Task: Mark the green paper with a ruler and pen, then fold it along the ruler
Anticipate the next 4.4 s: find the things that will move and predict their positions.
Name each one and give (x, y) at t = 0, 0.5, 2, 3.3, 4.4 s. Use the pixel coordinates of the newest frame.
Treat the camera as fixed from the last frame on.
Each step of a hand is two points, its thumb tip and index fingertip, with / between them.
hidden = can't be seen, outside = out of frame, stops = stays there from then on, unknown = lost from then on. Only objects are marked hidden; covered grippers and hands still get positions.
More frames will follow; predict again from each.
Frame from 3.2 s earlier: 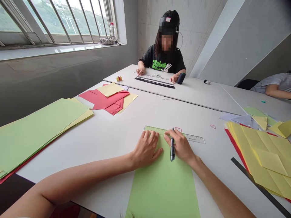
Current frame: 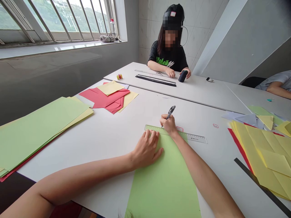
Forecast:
green paper sheet: (164, 168) (164, 168) (144, 161) (139, 155) (139, 154)
clear plastic ruler: (176, 134) (176, 134) (178, 140) (187, 138) (187, 138)
black and silver pen: (169, 116) (169, 116) (169, 139) (180, 149) (181, 149)
left hand: (163, 149)/(159, 135) (163, 149)/(159, 134) (154, 138)/(158, 129) (156, 148)/(160, 139) (156, 148)/(160, 139)
right hand: (162, 123)/(167, 124) (162, 123)/(166, 124) (167, 132)/(165, 129) (183, 141)/(179, 143) (183, 141)/(180, 142)

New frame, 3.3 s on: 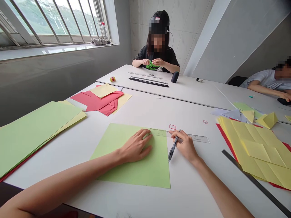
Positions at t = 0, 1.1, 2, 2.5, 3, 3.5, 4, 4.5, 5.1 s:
black and silver pen: (174, 147) (174, 146) (174, 146) (174, 146) (174, 146) (174, 146) (174, 146) (175, 146) (169, 113)
right hand: (176, 139)/(172, 140) (176, 138)/(173, 140) (176, 138)/(173, 140) (176, 138)/(172, 140) (176, 139)/(173, 140) (176, 139)/(173, 140) (177, 139)/(173, 140) (175, 138)/(173, 139) (156, 112)/(157, 113)

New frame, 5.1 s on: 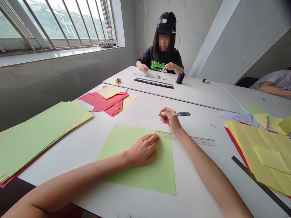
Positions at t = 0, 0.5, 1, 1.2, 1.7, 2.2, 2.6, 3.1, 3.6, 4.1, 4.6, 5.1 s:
green paper sheet: (139, 157) (139, 157) (139, 157) (139, 157) (139, 157) (139, 157) (139, 157) (139, 157) (139, 157) (139, 157) (139, 158) (146, 161)
clear plastic ruler: (185, 138) (185, 138) (185, 138) (185, 138) (185, 138) (185, 138) (185, 138) (185, 138) (185, 138) (185, 138) (185, 138) (177, 140)
black and silver pen: (176, 114) (167, 118) (163, 118) (163, 119) (163, 119) (163, 119) (163, 119) (163, 119) (163, 119) (181, 113) (181, 151) (172, 154)
left hand: (157, 150)/(160, 145) (157, 151)/(160, 145) (157, 152)/(160, 145) (157, 151)/(160, 144) (157, 152)/(161, 145) (157, 151)/(160, 145) (157, 152)/(161, 145) (157, 152)/(161, 145) (157, 151)/(160, 144) (157, 151)/(161, 144) (154, 151)/(159, 142) (141, 150)/(148, 137)
right hand: (162, 114)/(162, 115) (158, 123)/(161, 125) (157, 126)/(162, 126) (157, 126)/(162, 126) (157, 126)/(162, 126) (157, 126)/(161, 126) (157, 126)/(161, 126) (157, 126)/(161, 126) (157, 126)/(161, 126) (169, 111)/(169, 113) (176, 140)/(173, 139) (167, 144)/(164, 142)

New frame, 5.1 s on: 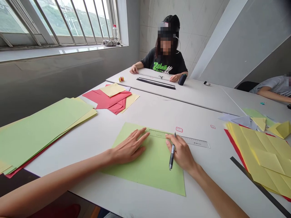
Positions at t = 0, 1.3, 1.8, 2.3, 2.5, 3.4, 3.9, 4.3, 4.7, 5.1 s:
left hand: (144, 147)/(150, 134) (150, 146)/(156, 137) (150, 147)/(156, 137) (151, 147)/(156, 137) (150, 147)/(156, 137) (151, 147)/(155, 137) (150, 147)/(155, 137) (150, 146)/(156, 136) stops

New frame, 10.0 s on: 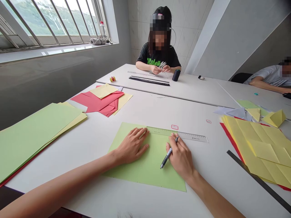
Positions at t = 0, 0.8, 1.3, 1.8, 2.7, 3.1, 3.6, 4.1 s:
black and silver pen: (169, 153) (173, 147) (164, 114) (154, 115) stops
right hand: (169, 145)/(167, 141) (171, 139)/(171, 138) (153, 115)/(153, 115) (148, 122)/(152, 123) stops

